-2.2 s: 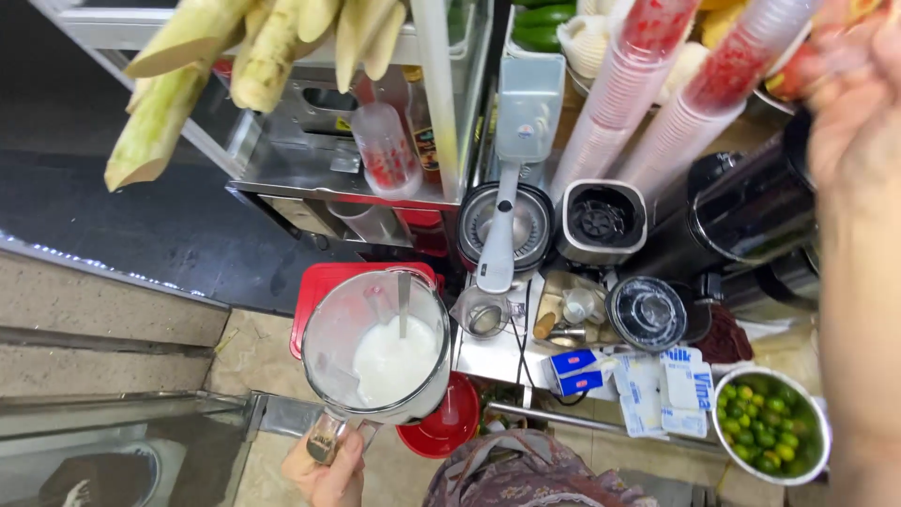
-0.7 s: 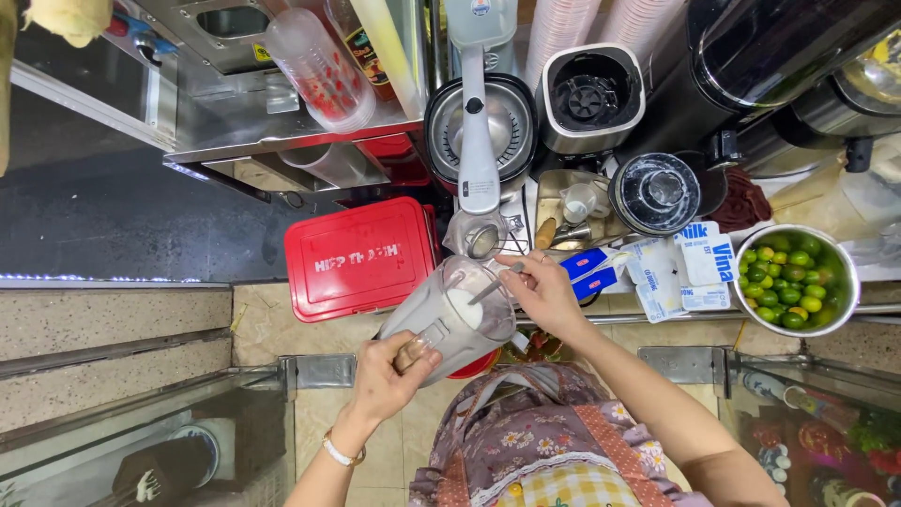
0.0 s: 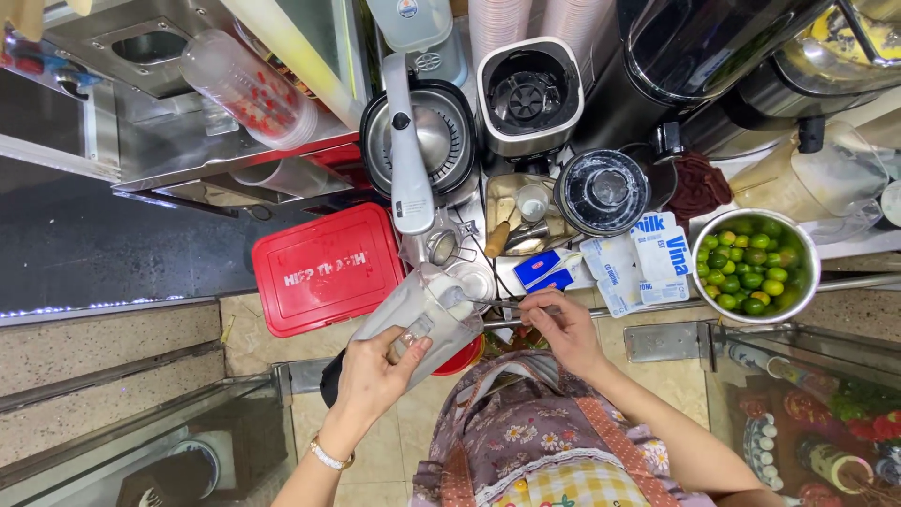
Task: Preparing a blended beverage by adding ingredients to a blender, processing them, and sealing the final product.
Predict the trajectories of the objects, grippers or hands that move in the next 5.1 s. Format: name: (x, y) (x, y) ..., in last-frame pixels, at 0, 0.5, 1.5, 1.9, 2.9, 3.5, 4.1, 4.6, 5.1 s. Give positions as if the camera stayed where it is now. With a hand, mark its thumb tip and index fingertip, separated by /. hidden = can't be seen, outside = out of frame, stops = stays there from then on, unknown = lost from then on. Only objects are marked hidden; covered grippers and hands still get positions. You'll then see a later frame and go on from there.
clear blender jar: (411, 330) (406, 333) (412, 337) (412, 338) (412, 344) (409, 341) (411, 359) (405, 398) (531, 50)
long metal spoon: (486, 303) (496, 321) (496, 315) (496, 314) (483, 327) (489, 316) (509, 298) (551, 360) (632, 278)
left hand: (428, 346)/(410, 342) (432, 342)/(412, 341) (441, 340)/(415, 340) (437, 342)/(411, 343) (439, 347)/(414, 348) (413, 368)/(394, 366) (394, 415)/(380, 414) (322, 490)/(348, 436) (440, 131)/(452, 157)
right hand: (533, 314)/(525, 308) (541, 320)/(527, 313) (544, 322)/(531, 316) (542, 323)/(528, 317) (523, 326)/(509, 319) (542, 323)/(529, 315) (565, 317)/(555, 309) (562, 374)/(542, 363) (746, 347)/(733, 342)

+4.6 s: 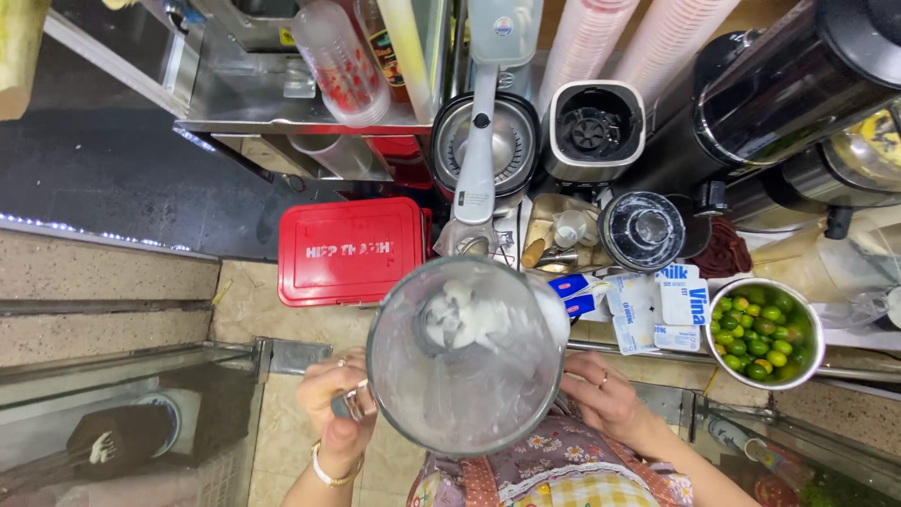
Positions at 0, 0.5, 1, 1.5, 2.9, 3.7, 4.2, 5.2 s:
clear blender jar: (465, 349) (627, 80) (633, 82) (638, 53) (638, 53) hidden hidden hidden
long metal spoon: (566, 372) (671, 300) (728, 65) (671, 62) hidden hidden hidden hidden
clear plastic cup: (496, 291) (496, 291) (493, 297) (490, 302) hidden outside outside outside
left hand: (351, 429)/(371, 393) (525, 133)/(523, 161) (570, 137)/(569, 155) (497, 325)/(442, 293) unknown
right hand: (573, 388)/(559, 372) (766, 383)/(759, 372) (785, 65)/(792, 47) (691, 76)/(688, 67) outside outside outside outside

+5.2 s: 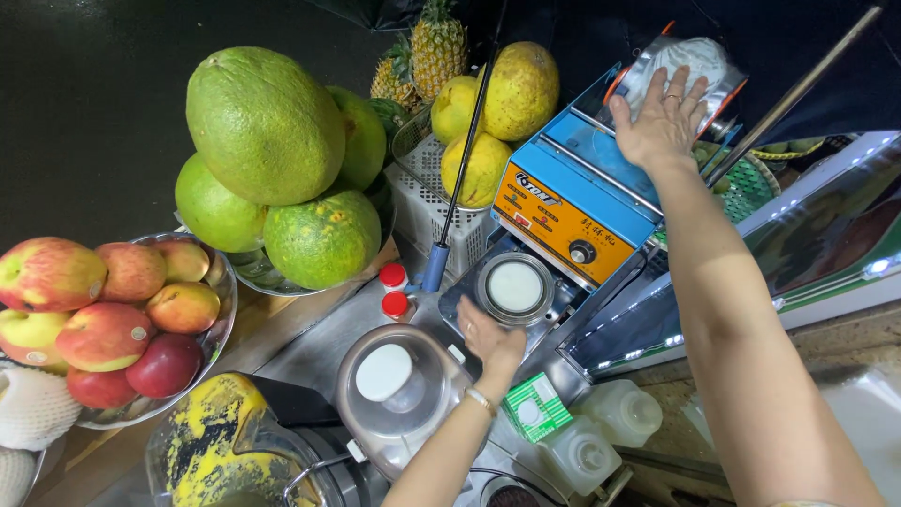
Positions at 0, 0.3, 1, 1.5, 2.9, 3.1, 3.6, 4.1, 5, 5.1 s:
clear plastic cup: (515, 286) (512, 292) (528, 268) hidden hidden hidden hidden hidden hidden hidden
metal sliding tray of the cup sealer: (507, 299) (502, 305) (519, 283) (529, 280) (549, 306) stops
roll of printed sealing film: (679, 87) (677, 90) (667, 72) (673, 72) (720, 120) stops
metal lever of the cup sealer: (788, 101) (788, 101) (788, 101) (788, 101) hidden (759, 285) (593, 355) (603, 350) (786, 152) (786, 152)
left hand: (525, 328)/(466, 296) (509, 355)/(484, 354) (520, 324)/(515, 304) (542, 310)/(536, 275) outside/(384, 495) outside outside outside outside/(405, 490) outside/(403, 488)
right hand: (612, 102)/(663, 67) (618, 91)/(673, 58) (642, 27)/(670, 44) (662, 12)/(677, 42) unknown

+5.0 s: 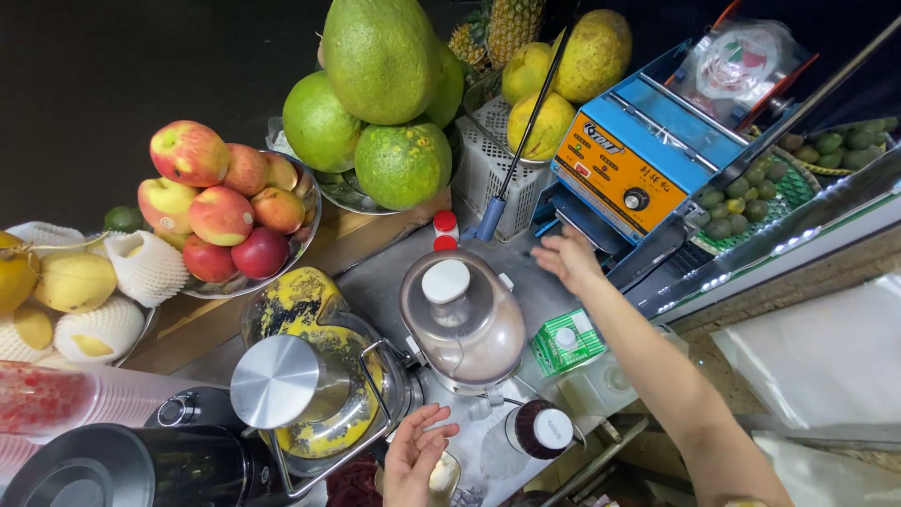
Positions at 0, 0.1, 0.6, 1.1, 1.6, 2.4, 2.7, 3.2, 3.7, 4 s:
clear plastic cup: hidden hidden (585, 209) (542, 243) (532, 245) (534, 251) (532, 250) (575, 247) outside outside
metal sliding tray of the cup sealer: (588, 225) (588, 225) (580, 218) (542, 252) stops
left hand: (438, 439)/(433, 409) (436, 437)/(431, 408) (485, 370)/(480, 339) (511, 265)/(507, 234) (542, 276)/(523, 223) (520, 258)/(506, 240) (516, 258)/(503, 242) (600, 305)/(521, 217) outside outside
right hand: (556, 233)/(561, 222) (564, 245)/(562, 243) (553, 257)/(548, 258) (558, 267)/(559, 255) (556, 242)/(550, 246) (550, 252)/(549, 260) (550, 253)/(554, 261) (608, 253)/(608, 247) outside outside

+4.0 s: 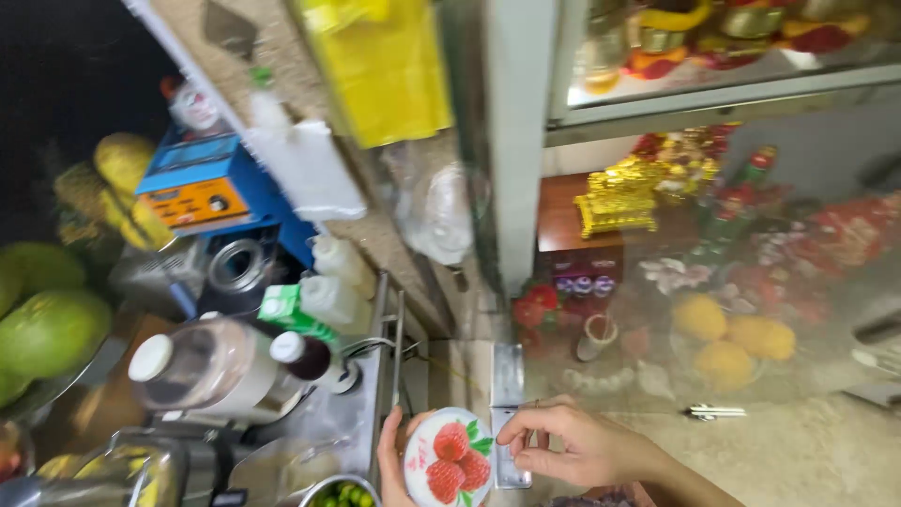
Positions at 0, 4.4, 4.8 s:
clear plastic cup: (449, 459) (823, 406) outside
left hand: (453, 458)/(414, 413) (818, 415)/(747, 388) outside
right hand: (520, 462)/(509, 447) outside outside

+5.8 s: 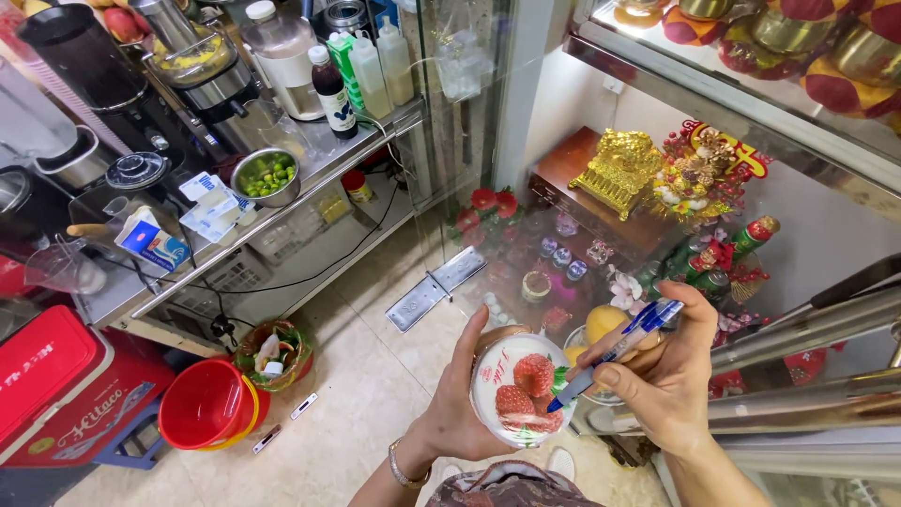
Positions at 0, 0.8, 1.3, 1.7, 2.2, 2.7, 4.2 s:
blue ballpoint pen: (614, 353) (610, 402) (604, 411) (602, 401) (608, 407) (617, 411) (617, 408)
left hand: (540, 442)/(483, 306) (537, 448)/(482, 315) (542, 442)/(485, 319) (543, 443)/(484, 319) (544, 446)/(482, 320) (545, 448)/(481, 324) (546, 441)/(480, 334)
right hand: (602, 373)/(664, 283) (538, 386)/(559, 373) (533, 389)/(554, 379) (538, 381)/(555, 374) (538, 380)/(557, 374) (546, 377)/(564, 373) (551, 366)/(570, 365)

